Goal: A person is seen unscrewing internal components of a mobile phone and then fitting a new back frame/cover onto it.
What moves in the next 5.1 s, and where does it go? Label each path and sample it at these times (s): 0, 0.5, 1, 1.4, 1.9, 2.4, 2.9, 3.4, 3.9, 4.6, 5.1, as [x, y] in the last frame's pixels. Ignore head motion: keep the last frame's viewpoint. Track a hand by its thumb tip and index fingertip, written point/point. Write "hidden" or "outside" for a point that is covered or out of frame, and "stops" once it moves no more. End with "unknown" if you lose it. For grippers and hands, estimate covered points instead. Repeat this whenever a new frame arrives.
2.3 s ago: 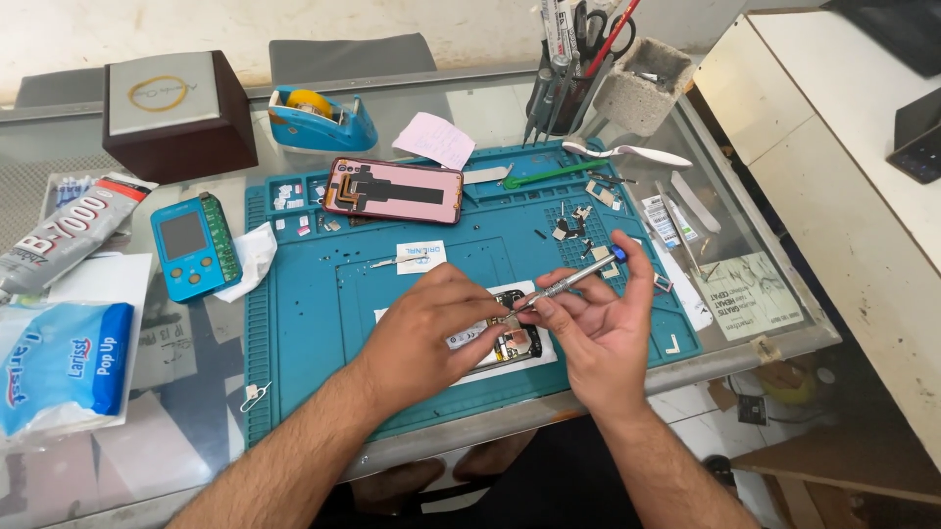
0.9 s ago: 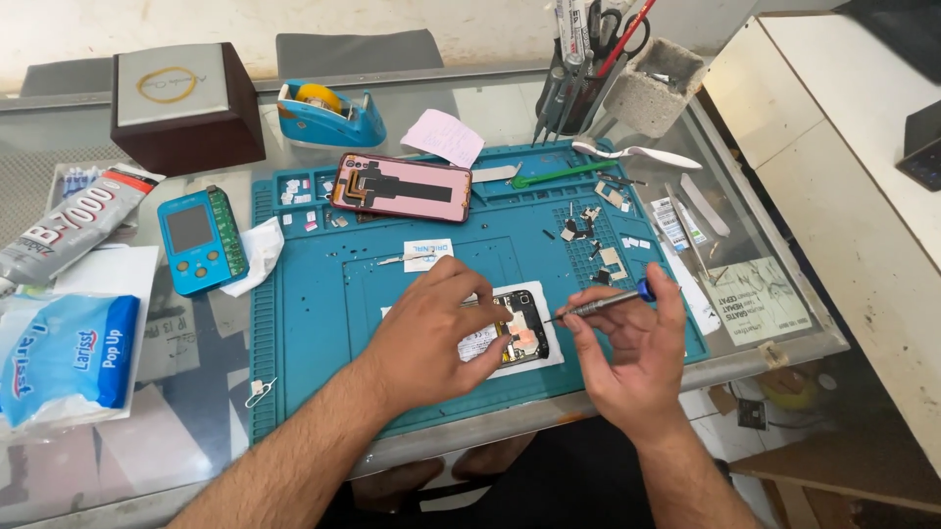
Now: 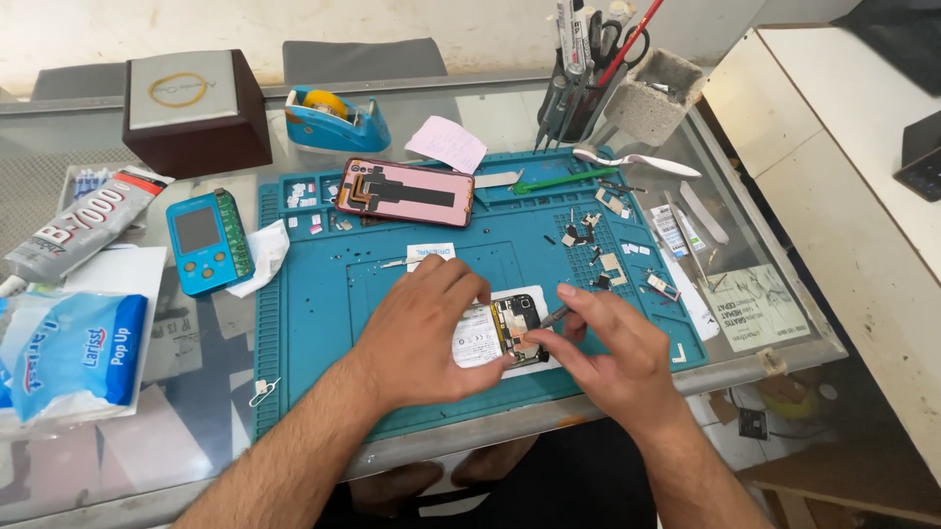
silver precision screwdriver with blue cap: [554, 317] [562, 313] [568, 301] [564, 312] [559, 308] [535, 270] [558, 251] [630, 173] [569, 244] stops
opened phone body with exposed battery: [478, 336] [477, 341] [476, 340] [477, 340] [473, 337] [461, 308] [463, 307] [465, 309] [480, 284] stops
white paper sheet with handwriting: [493, 341] [493, 341] [493, 341] [493, 341] [493, 341] [475, 315] [506, 305] stops
left hand: [507, 360]/[488, 305] [503, 390]/[482, 298] [499, 392]/[478, 305] [499, 389]/[478, 303] [473, 390]/[451, 303] [458, 356]/[439, 277] [464, 357]/[440, 278] [458, 351]/[445, 278] [472, 333]/[450, 251] [490, 328]/[463, 253] [489, 327]/[462, 251]
right hand: [541, 334]/[562, 288] [565, 326]/[567, 289] [559, 324]/[568, 280] [546, 329]/[568, 293] [550, 326]/[561, 283] [533, 286]/[524, 235] [549, 275]/[567, 205] [622, 190]/[606, 183] [547, 260]/[531, 244] [525, 263]/[525, 248] [522, 259]/[524, 244]

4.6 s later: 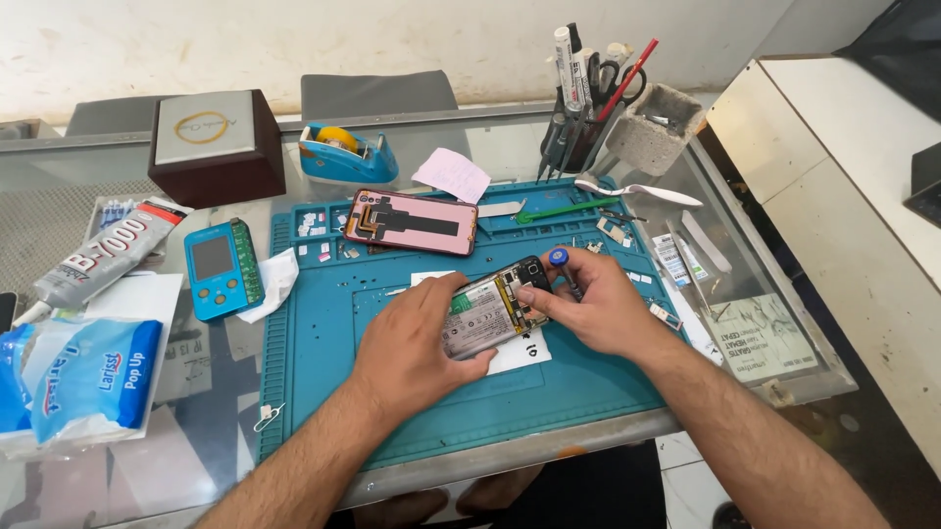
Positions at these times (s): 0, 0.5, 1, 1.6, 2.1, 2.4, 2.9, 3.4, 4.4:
silver precision screwdriver with blue cap: [565, 272] [568, 270] [580, 265] [583, 276] [579, 278] [578, 277] [637, 230] [763, 228] [472, 197]
opened phone body with exposed battery: [484, 313] [484, 310] [484, 305] [483, 304] [484, 305] [483, 306] [477, 314] [472, 329] [455, 343]
left hand: [489, 357]/[463, 282] [488, 355]/[461, 280] [485, 351]/[456, 273] [485, 351]/[457, 272] [486, 352]/[460, 275] [485, 352]/[459, 274] [476, 362]/[454, 278] [476, 376]/[450, 299] [377, 254]/[391, 278]
right hand: [524, 293]/[524, 277] [521, 289]/[523, 274] [557, 265]/[536, 274] [540, 296]/[532, 268] [528, 298]/[530, 271] [526, 299]/[528, 272] [588, 237]/[591, 231] [696, 228]/[695, 225] [444, 228]/[457, 185]

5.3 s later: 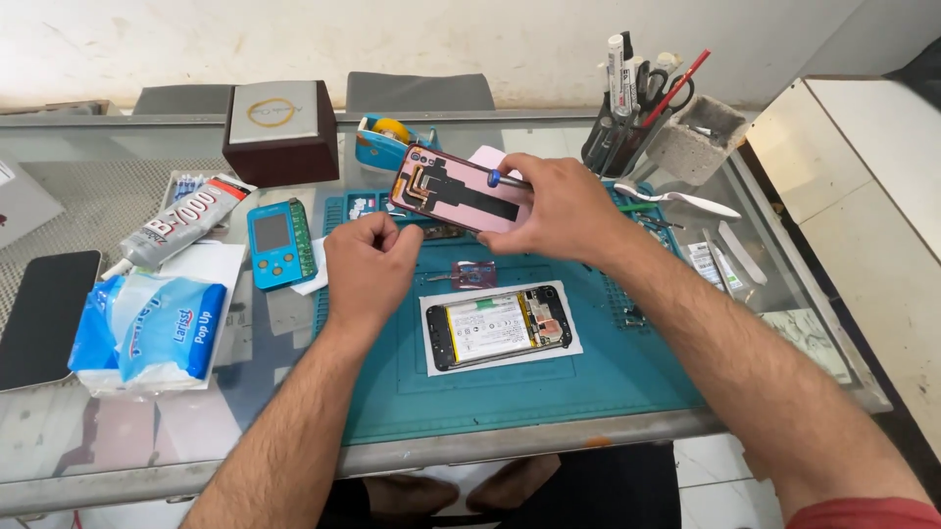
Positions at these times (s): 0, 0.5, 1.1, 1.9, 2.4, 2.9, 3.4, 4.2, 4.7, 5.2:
silver precision screwdriver with blue cap: [515, 182] [503, 221] [602, 144] [571, 150] stops
red phone back cover with pink interior: [462, 194] [439, 221] [412, 206] [416, 206] [405, 199] [393, 200] [416, 210] [443, 226] [454, 231] [487, 281]
pink paper slip: [487, 156] [487, 156] [487, 156] [487, 156] [487, 156] [483, 166] [506, 162] outside hidden hidden
left hand: [405, 234]/[397, 261] [463, 240]/[463, 196] [401, 196]/[435, 186] [408, 189]/[453, 198] [399, 195]/[432, 178] [391, 182]/[434, 192] [410, 199]/[442, 201] [460, 240]/[452, 201] [456, 236]/[473, 235] [475, 284]/[493, 312]
right hand: [481, 238]/[500, 176] [477, 269]/[483, 240] [591, 139]/[588, 141] [562, 156]/[582, 163] [362, 496]/[362, 468] [490, 210]/[495, 194] [591, 162]/[569, 151] outside unknown

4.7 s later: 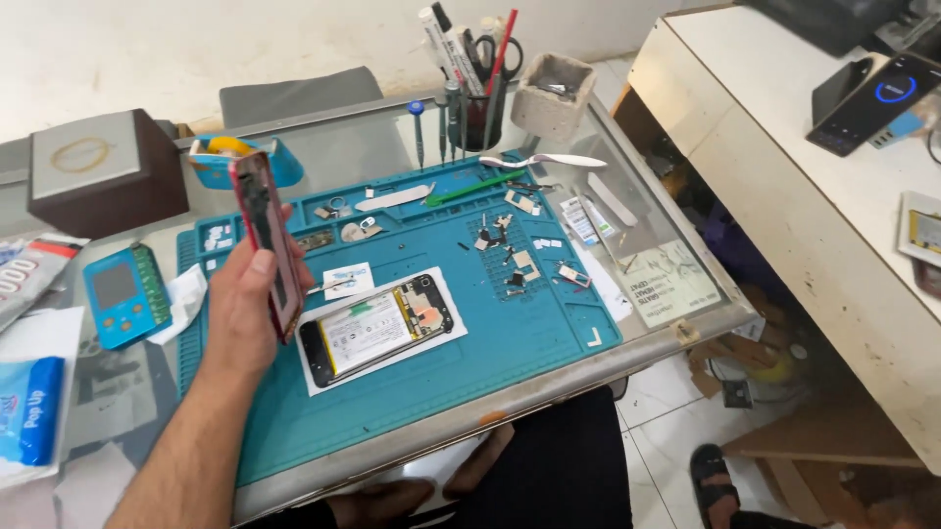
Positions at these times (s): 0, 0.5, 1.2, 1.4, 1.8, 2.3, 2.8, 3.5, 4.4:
red phone back cover with pink interior: [268, 244] [317, 286] [329, 285] [337, 289] [354, 295] [361, 296] [364, 298] [368, 306] [369, 309]
left hand: [267, 248]/[308, 241] [298, 293]/[345, 314] [319, 305]/[343, 272] [328, 314]/[348, 282] [347, 326]/[358, 288] [356, 325]/[362, 291] [359, 328]/[366, 287] [363, 335]/[363, 288] [365, 339]/[362, 287]

